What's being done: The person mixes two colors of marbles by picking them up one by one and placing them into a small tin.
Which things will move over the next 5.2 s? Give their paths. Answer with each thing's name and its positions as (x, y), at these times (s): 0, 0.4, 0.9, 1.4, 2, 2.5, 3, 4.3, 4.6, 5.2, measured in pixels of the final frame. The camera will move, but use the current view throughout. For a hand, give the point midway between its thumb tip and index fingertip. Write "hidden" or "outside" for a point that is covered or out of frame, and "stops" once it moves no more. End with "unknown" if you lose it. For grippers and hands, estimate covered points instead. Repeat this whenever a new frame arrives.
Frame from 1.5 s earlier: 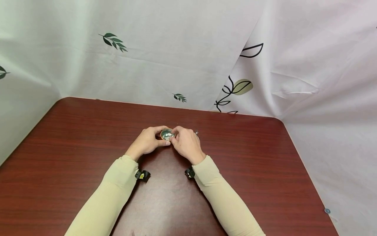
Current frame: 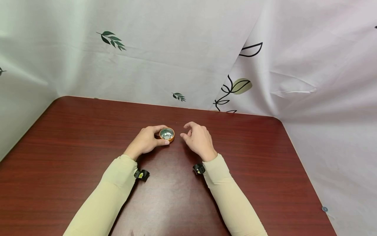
right hand: (179, 131) (185, 133) (189, 134) (192, 137) (194, 139) stops

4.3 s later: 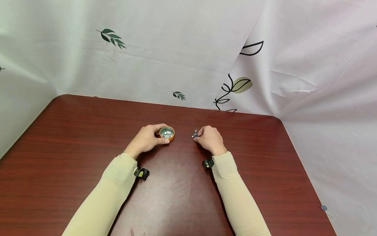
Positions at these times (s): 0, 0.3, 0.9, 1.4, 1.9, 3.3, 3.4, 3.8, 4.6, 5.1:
blue glass marble: (196, 134) (196, 134) (196, 134) (196, 134) (196, 133) (192, 130) (190, 131) (185, 131) (176, 131) (173, 131)
right hand: (194, 139) (194, 139) (194, 139) (195, 138) (195, 137) (187, 133) (186, 133) (181, 133) (172, 133) (169, 133)

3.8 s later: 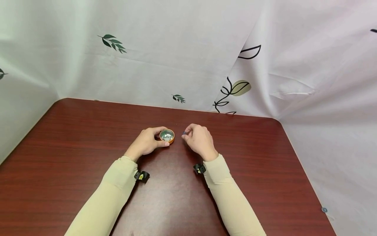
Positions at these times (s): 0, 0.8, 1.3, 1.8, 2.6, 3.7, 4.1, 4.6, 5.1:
blue glass marble: (185, 133) (176, 134) (172, 133) (169, 134) (167, 136) stops
right hand: (181, 135) (172, 135) (169, 135) (166, 136) (164, 137) (169, 136) (174, 135) (183, 133) (187, 135)

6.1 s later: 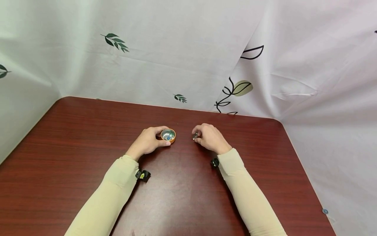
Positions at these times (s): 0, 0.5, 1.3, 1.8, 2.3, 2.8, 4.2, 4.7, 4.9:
clear glass marble: (194, 138) (194, 138) (194, 138) (194, 138) (194, 138) (194, 137) (188, 134) (184, 135) (183, 134)
right hand: (192, 138) (191, 138) (191, 139) (192, 139) (192, 139) (191, 138) (184, 135) (180, 135) (179, 136)

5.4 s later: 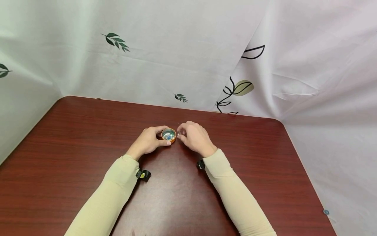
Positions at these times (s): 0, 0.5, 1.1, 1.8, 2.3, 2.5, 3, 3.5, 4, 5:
clear glass marble: (179, 134) (175, 133) (172, 134) (169, 134) (168, 134) (168, 134) (168, 135) hidden hidden hidden
right hand: (175, 135) (171, 135) (167, 135) (165, 135) (164, 135) (165, 135) (165, 135) (169, 133) (181, 127) (194, 132)

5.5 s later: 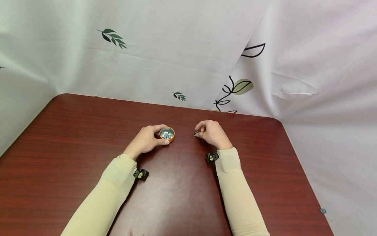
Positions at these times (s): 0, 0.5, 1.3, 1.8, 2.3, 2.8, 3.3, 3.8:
right hand: (194, 134) (194, 134) (193, 135) (191, 136) (190, 134) (192, 131) (193, 128) (191, 126)

